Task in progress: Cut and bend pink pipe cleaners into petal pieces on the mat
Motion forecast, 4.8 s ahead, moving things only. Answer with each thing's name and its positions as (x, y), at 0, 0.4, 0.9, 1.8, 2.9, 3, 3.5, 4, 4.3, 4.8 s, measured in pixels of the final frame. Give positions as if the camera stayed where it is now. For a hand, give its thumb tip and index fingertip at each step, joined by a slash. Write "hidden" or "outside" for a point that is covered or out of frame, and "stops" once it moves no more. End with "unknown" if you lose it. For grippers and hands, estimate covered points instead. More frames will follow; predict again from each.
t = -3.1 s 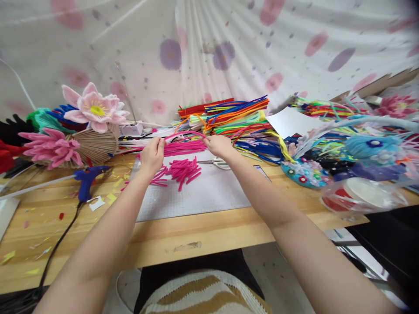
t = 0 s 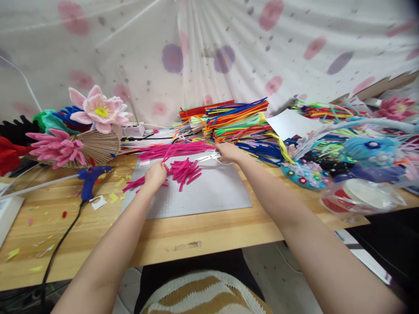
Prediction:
white-handled scissors: (214, 157) (211, 146) (192, 155) (193, 153) (219, 164) (219, 164) (215, 165) (215, 165) hidden hidden
long pink pipe cleaner: (167, 154) (170, 153) (175, 154) (182, 158) hidden hidden hidden hidden hidden hidden
left hand: (179, 163)/(182, 167) (182, 162)/(185, 166) (187, 162)/(190, 165) (192, 165)/(193, 168) unknown
right hand: (234, 159)/(232, 151) (223, 145)/(222, 152) (212, 143)/(202, 161) (212, 141)/(205, 156) (237, 165)/(236, 161) (237, 165)/(236, 161) (221, 154)/(218, 141) (208, 146)/(210, 148) (199, 153)/(204, 153) (201, 157)/(204, 157)

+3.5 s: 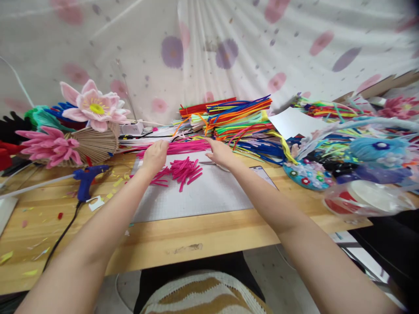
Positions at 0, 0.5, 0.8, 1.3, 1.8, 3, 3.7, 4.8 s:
white-handled scissors: (215, 164) (215, 164) hidden hidden hidden (222, 154) (193, 152) (196, 149)
long pink pipe cleaner: (186, 141) (182, 134) (186, 141) (187, 149) (185, 156) (170, 159) (174, 149) (179, 154)
left hand: (180, 147)/(183, 146) (186, 148)/(191, 153) (199, 152)/(203, 154) (204, 157)/(207, 160) unknown
right hand: (222, 153)/(219, 139) (208, 145)/(211, 147) (199, 152)/(205, 152) (201, 157)/(204, 156) (204, 149)/(209, 150) (240, 158)/(239, 152) (212, 141)/(203, 160) (215, 132)/(210, 150)

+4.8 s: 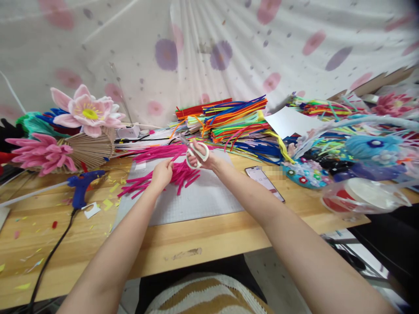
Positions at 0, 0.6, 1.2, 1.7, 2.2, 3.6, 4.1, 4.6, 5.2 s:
white-handled scissors: (193, 152) (219, 163) (224, 166) stops
pile of short pink pipe cleaner pieces: (184, 175) (184, 175) (176, 178) (178, 166) (181, 170) stops
bunch of medium pink pipe cleaner pieces: (137, 185) (149, 179) (142, 175) stops
pink pipe cleaner petal piece: hidden hidden hidden hidden hidden (171, 175) (176, 174) (181, 178) (186, 180)
left hand: (186, 162)/(189, 168) (169, 182)/(164, 168) (156, 174)/(160, 171) (164, 172)/(159, 161) (165, 176)/(164, 173) (188, 176)/(189, 174) (189, 164)/(189, 165) (194, 171)/(195, 170) (198, 173)/(200, 177)
right hand: (211, 135)/(207, 152) (237, 162)/(238, 160) (196, 185)/(187, 168) (194, 172)/(192, 154) (212, 162)/(209, 160) (205, 161)/(208, 164) (198, 171)/(201, 175) (195, 181)/(199, 183) (200, 168)/(200, 170)

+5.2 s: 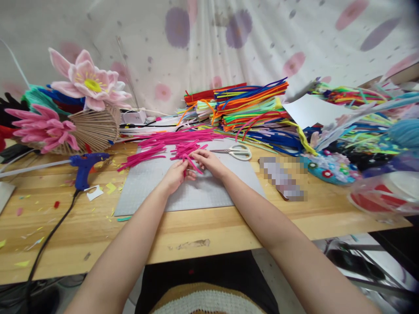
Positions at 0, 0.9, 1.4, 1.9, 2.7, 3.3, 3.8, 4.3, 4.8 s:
left hand: (206, 159)/(207, 163) (209, 165)/(215, 165) (209, 165)/(216, 165) (208, 163)/(218, 167) (210, 162)/(217, 165) (213, 165)/(216, 167) (213, 166)/(216, 168) (211, 166)/(216, 167) (208, 158)/(218, 163)
right hand: (208, 153)/(208, 156) (209, 150)/(212, 154) (210, 151)/(207, 156) (211, 152)/(206, 156) (210, 150)/(208, 152) (211, 149)/(210, 150) (211, 147)/(210, 149) (211, 147)/(213, 148) (212, 146)/(218, 150)

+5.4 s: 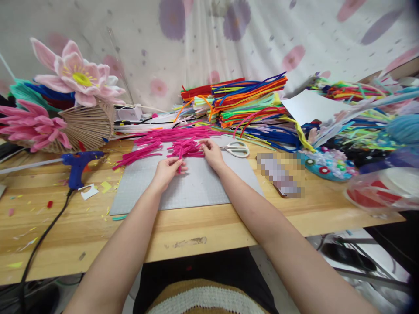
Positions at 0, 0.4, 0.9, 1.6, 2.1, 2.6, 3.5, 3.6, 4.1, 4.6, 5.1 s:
pink pipe cleaner petal piece: (181, 161) (180, 164) (179, 164) (170, 159) (178, 159) (170, 162) (176, 160) (179, 160) (181, 161) (184, 161) (187, 166)
short pink pipe cleaner piece: hidden hidden hidden (190, 152) (182, 158) (182, 160) (183, 156) (186, 153) (187, 154) hidden hidden
left hand: (200, 160)/(200, 160) (199, 162)/(193, 159) (197, 160)/(193, 161) (190, 160)/(186, 150) (197, 156)/(195, 155) (183, 153)/(180, 153) (194, 156)/(192, 156) (198, 158)/(196, 159) (199, 158)/(197, 158) (199, 160)/(198, 157) (206, 171)/(205, 158)
right hand: (216, 144)/(214, 141) (207, 150)/(205, 147) (209, 150)/(205, 150) (210, 150)/(206, 150) (202, 158)/(199, 158) (198, 163)/(200, 160) (201, 155)/(202, 154) (202, 152)/(204, 151) (204, 152)/(206, 150) (202, 159)/(200, 160) (202, 160)/(197, 162)

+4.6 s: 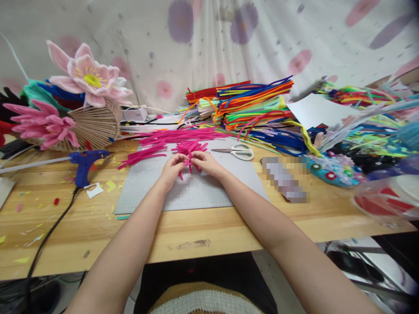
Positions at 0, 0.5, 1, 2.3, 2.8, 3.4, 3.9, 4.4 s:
pink pipe cleaner petal piece: (189, 162) (191, 167) (183, 163) (179, 161) (178, 159) (178, 160) (178, 154) (180, 151)
left hand: (204, 161)/(203, 158) (210, 172)/(210, 159) (198, 153)/(196, 154) (177, 147)/(177, 151) (177, 144)/(177, 149) (181, 139)/(187, 143) (185, 130)/(188, 129) (191, 129)/(196, 137)
right hand: (206, 160)/(204, 161) (206, 162)/(201, 163) (202, 164)/(199, 167) (196, 161)/(200, 167) (198, 160)/(200, 166) (194, 164)/(197, 168) (191, 148)/(194, 156) (195, 147)/(197, 158)

